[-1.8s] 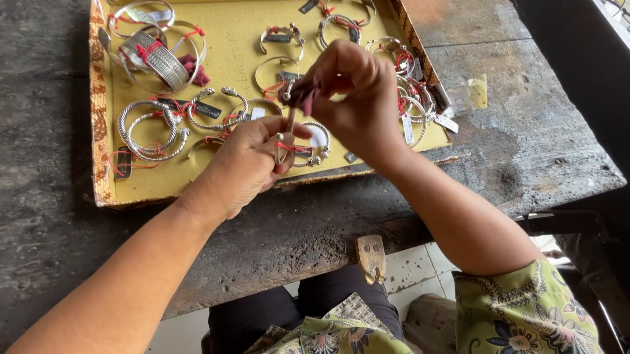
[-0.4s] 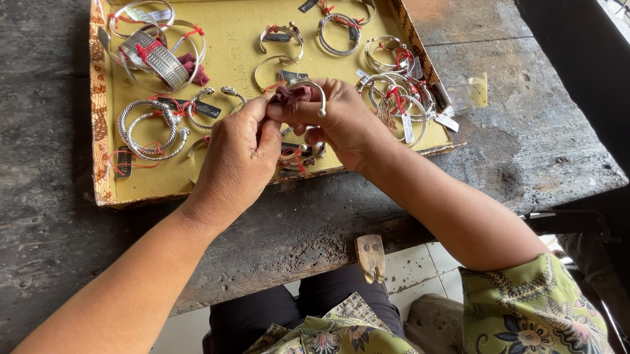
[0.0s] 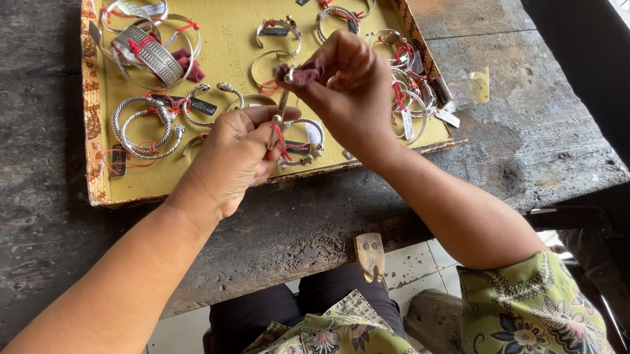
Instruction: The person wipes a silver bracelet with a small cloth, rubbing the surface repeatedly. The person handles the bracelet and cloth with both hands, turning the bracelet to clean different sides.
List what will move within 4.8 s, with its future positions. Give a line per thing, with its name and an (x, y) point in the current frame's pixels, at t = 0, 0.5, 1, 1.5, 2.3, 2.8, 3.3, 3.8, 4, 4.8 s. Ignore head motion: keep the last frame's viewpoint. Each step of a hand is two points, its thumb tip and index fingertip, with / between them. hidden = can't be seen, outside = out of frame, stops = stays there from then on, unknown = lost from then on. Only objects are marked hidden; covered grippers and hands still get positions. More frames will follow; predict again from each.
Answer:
smooth silver cuff bracelet: (282, 104) (311, 91) (286, 108) (316, 91) (273, 120) (271, 79) (277, 90) (283, 101) stops
small maroon cloth: (303, 75) (295, 91) (309, 77) (297, 91) (289, 98) (339, 31) (285, 96) (301, 87) (296, 77) (286, 92)
left hand: (276, 129)/(300, 115) (268, 113)/(285, 86) (282, 133)/(308, 118) (269, 116)/(285, 75) (282, 123)/(272, 146) (267, 94)/(279, 92) (290, 110)/(293, 112) (290, 108)/(303, 110) (290, 109)/(298, 128) (284, 114)/(296, 123)
right hand: (280, 75)/(318, 80) (271, 112)/(278, 106) (291, 70)/(325, 82) (277, 114)/(290, 107) (298, 81)/(308, 94) (318, 42)/(341, 31) (270, 99)/(277, 101) (299, 92)/(261, 72) (283, 80)/(254, 80) (270, 98)/(239, 83)

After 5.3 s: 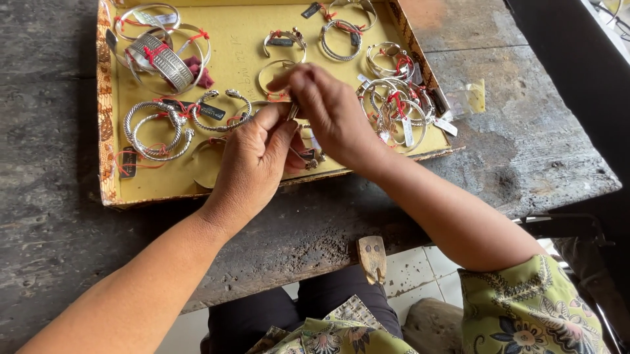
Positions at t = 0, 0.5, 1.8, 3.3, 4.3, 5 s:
smooth silver cuff bracelet: (292, 111) (298, 113) hidden (330, 119) (327, 121) (318, 105)
small maroon cloth: (304, 86) (317, 72) (315, 70) hidden hidden (338, 96)
left hand: (293, 120)/(306, 124) (298, 124)/(312, 125) (302, 119)/(299, 117) (328, 136)/(333, 151) (323, 135)/(328, 144) (312, 126)/(320, 136)
right hand: (297, 79)/(272, 87) (302, 76)/(274, 84) (303, 78)/(271, 77) (331, 53)/(340, 114) (339, 63)/(314, 106) (340, 53)/(308, 94)

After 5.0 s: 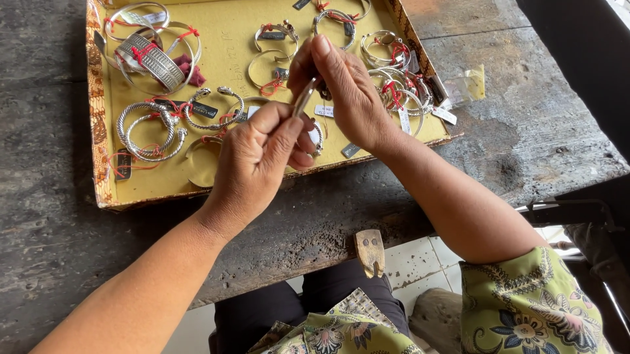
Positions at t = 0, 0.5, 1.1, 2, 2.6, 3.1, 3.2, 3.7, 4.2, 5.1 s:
smooth silver cuff bracelet: (303, 99) (290, 91) (299, 100) (279, 85) (277, 89) (271, 95) (260, 101) (236, 110) (257, 83) (309, 98)
small maroon cloth: (323, 88) hidden hidden hidden hidden hidden hidden hidden (331, 66) hidden
left hand: (298, 121)/(308, 131) (289, 107)/(302, 126) (297, 115)/(299, 139) (278, 98)/(283, 105) (275, 98)/(281, 122) (279, 102)/(284, 95) (281, 103)/(283, 97) (288, 122)/(291, 104) (239, 84)/(251, 88) (303, 119)/(319, 121)
right hand: (320, 43)/(293, 88) (305, 73)/(280, 72) (305, 71)/(279, 75) (287, 87)/(283, 76) (284, 89)/(281, 72) (282, 82)/(249, 58) (270, 87)/(244, 58) (262, 91)/(228, 56) (311, 35)/(300, 32) (305, 35)/(297, 95)

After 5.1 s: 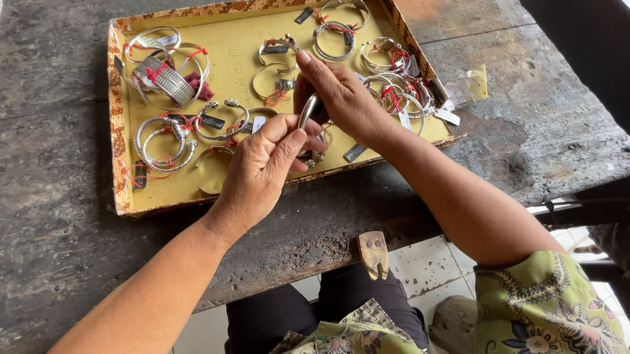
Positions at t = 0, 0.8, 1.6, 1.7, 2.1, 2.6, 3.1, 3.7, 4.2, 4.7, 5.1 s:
smooth silver cuff bracelet: (307, 112) hidden (309, 131) (311, 125) (307, 132) (279, 105) (284, 108) (299, 100) (286, 91) (294, 101) (287, 118)
small maroon cloth: hidden hidden hidden hidden hidden (311, 86) (315, 115) (311, 118) (324, 91) (335, 55) (291, 116)
left hand: (301, 132)/(318, 133) (285, 140)/(284, 155) (310, 140)/(317, 143) (310, 140)/(324, 143) (307, 137)/(313, 140) (259, 105)/(276, 120) (274, 119)/(289, 131) (290, 130)/(305, 138) (274, 119)/(290, 120) (285, 127)/(298, 128) (287, 127)/(295, 137)
right hand: (300, 55)/(296, 110) (266, 130)/(242, 88) (294, 74)/(265, 101) (303, 70)/(273, 95) (286, 88)/(265, 84) (305, 93)/(271, 81) (297, 95)/(286, 59) (298, 86)/(293, 103) (318, 97)/(304, 66) (324, 55)/(321, 47) (323, 120)/(261, 96)

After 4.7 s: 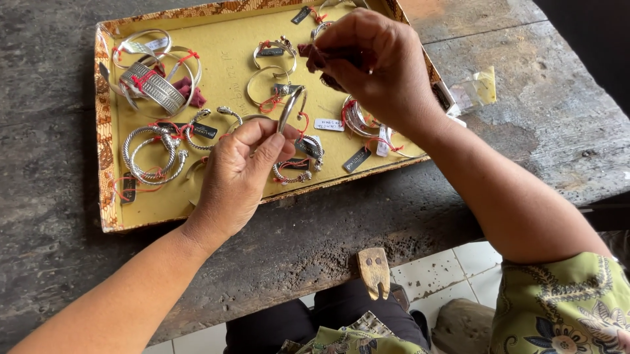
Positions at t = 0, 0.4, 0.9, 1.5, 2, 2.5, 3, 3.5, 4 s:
smooth silver cuff bracelet: (291, 108) (283, 126) (294, 122) (279, 131) (290, 130) (287, 116) (288, 114) (289, 112) hidden
small maroon cloth: (333, 61) (288, 125) (282, 101) (263, 113) (266, 102) (276, 94) (281, 106) (274, 91) hidden
left hand: (282, 136)/(296, 136) (284, 136)/(292, 145) (291, 148)/(302, 153) (278, 144)/(289, 152) (300, 154)/(299, 170) (285, 147)/(296, 153) (283, 145)/(290, 151) (290, 143)/(301, 147) (291, 149)/(298, 159)
right hand: (322, 60)/(318, 53) (321, 128)/(256, 105) (302, 95)/(279, 96) (278, 117)/(257, 96) (278, 105)/(263, 87) (284, 98)/(276, 84) (278, 140)/(255, 117) (284, 95)/(274, 79) (284, 141)/(259, 120)

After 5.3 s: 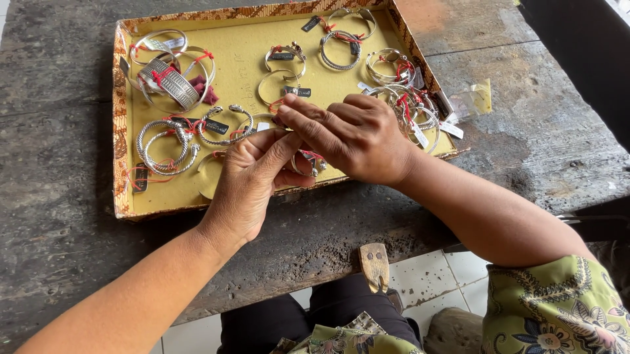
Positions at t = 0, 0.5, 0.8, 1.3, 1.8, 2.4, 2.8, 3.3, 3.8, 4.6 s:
smooth silver cuff bracelet: hidden (297, 114) (294, 113) (312, 124) (277, 100) (285, 107) (293, 116) (292, 115) (297, 110) (298, 111)
small maroon cloth: hidden (289, 101) (290, 105) (290, 114) (312, 94) (307, 92) (277, 116) (278, 108) (289, 90) (286, 96)
left hand: (298, 135)/(312, 144) (292, 134)/(304, 143) (291, 137)/(299, 145) (310, 153)/(306, 157) (263, 110)/(271, 109) (266, 118)/(275, 106) (278, 123)/(288, 108) (285, 123)/(298, 123) (288, 133)/(299, 129) (285, 134)/(288, 134)
right hand: (302, 130)/(281, 107) (300, 106)/(295, 96) (299, 105)/(290, 109) (294, 113)/(289, 121) (316, 83)/(303, 79) (311, 95)/(311, 86) (281, 116)/(299, 112) (281, 109)/(291, 99) (309, 86)/(291, 77) (286, 93)/(290, 85)

